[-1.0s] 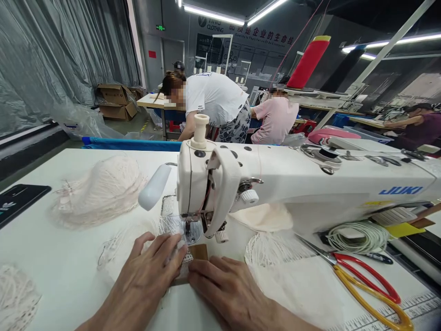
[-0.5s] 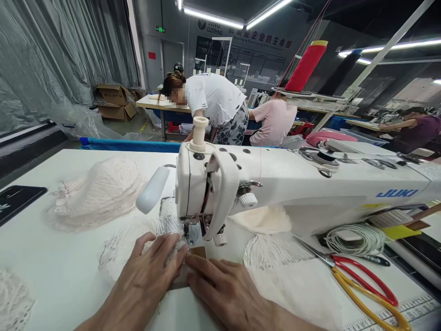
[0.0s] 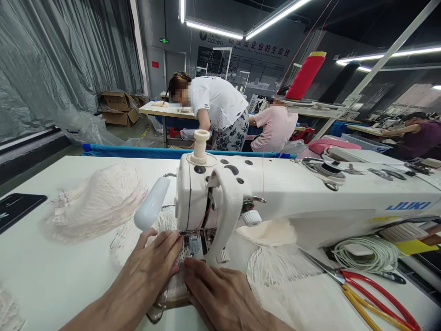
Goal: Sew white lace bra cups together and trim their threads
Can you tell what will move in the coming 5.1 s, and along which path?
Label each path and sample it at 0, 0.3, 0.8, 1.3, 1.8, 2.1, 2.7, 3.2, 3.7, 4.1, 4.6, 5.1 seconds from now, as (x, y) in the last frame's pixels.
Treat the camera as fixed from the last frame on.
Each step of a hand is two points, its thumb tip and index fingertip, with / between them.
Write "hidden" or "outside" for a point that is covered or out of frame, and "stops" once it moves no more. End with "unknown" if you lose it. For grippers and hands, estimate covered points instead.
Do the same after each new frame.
white lace bra cup: (146, 241) (148, 238) (148, 239) (148, 238) (151, 237) (151, 229) (202, 261) (261, 296) (272, 283) stops
white lace bra cup: (291, 285) (291, 285) (291, 285) (291, 285) (291, 285) (291, 285) (291, 285) outside hidden hidden hidden outside
right hand: (195, 289)/(184, 276) (193, 287)/(184, 274) (196, 294)/(185, 277) (195, 298)/(186, 280) (192, 300)/(183, 281) (190, 302)/(182, 275) outside/(258, 302) outside unknown

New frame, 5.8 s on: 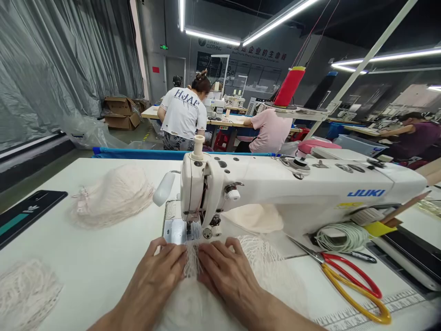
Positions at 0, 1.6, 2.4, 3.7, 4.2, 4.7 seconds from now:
white lace bra cup: (191, 285) (192, 270) (188, 253) (179, 223) (177, 227) (172, 287)
right hand: (198, 269)/(199, 264) (203, 259)/(200, 267) (192, 292)/(201, 269) (189, 282)/(194, 244) (192, 255)/(197, 246) (197, 282)/(192, 285)

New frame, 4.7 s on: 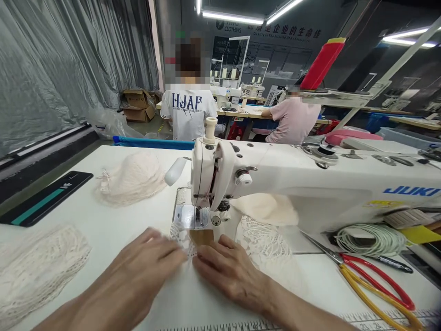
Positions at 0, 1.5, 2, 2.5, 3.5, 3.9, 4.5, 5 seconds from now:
white lace bra cup: (181, 262) (178, 254) (174, 221) (172, 213) (166, 204) (162, 207) outside hidden
left hand: (164, 262)/(187, 265) (176, 223)/(189, 222) (192, 216)/(192, 227) (192, 220)/(202, 226) (193, 225)/(203, 223) (141, 221)/(153, 224) unknown
right hand: (204, 261)/(199, 264) (206, 257)/(203, 261) (198, 246)/(196, 234) (199, 247)/(198, 231) (200, 245)/(200, 235) (176, 259)/(184, 245) unknown

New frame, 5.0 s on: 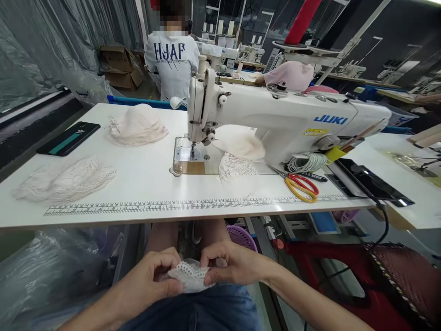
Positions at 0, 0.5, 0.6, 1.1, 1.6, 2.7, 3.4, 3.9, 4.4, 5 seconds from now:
white lace bra cup: (189, 276) (187, 284) (185, 286) (181, 279) (185, 271) (189, 269) (190, 262) (187, 264) stops
left hand: (194, 282)/(184, 290) (191, 284)/(179, 280) (190, 288)/(187, 278) (188, 263)/(188, 290) (184, 281)/(187, 274) (185, 275)/(187, 274) (193, 269)/(192, 267) (186, 258)/(179, 269) (188, 261)/(184, 264) (186, 267)/(184, 266)
right hand: (204, 285)/(204, 281) (200, 291)/(195, 279) (194, 273)/(195, 280) (189, 287)/(185, 260) (200, 291)/(201, 276) (203, 290)/(211, 274) (189, 280)/(202, 268) (200, 285)/(202, 273) (199, 284)/(198, 271) (197, 276)/(199, 270)

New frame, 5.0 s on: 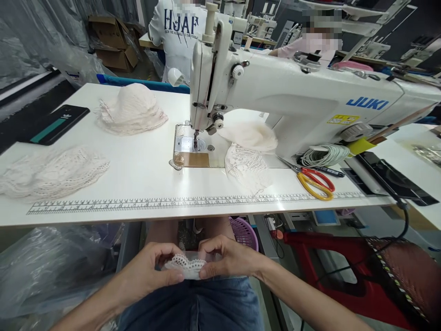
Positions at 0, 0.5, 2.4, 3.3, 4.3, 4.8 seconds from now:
white lace bra cup: (186, 267) (188, 263) (184, 263) (171, 162) (172, 151) (175, 146)
left hand: (189, 273)/(187, 269) (187, 262)/(185, 266) (165, 263)/(181, 265) (194, 149)/(190, 153) unknown
right hand: (201, 284)/(203, 274) (187, 272)/(195, 270) (199, 255)/(193, 262) (206, 153)/(198, 156) (206, 156)/(202, 160) (205, 158)/(203, 162)

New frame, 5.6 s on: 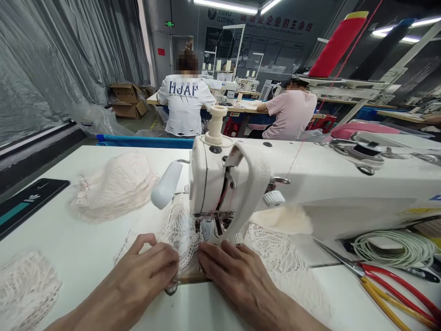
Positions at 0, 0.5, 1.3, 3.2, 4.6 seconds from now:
white lace bra cup: (165, 237) (164, 240) (159, 231) hidden hidden
left hand: (173, 262)/(182, 272) (168, 266)/(184, 264) (192, 251)/(202, 246) unknown

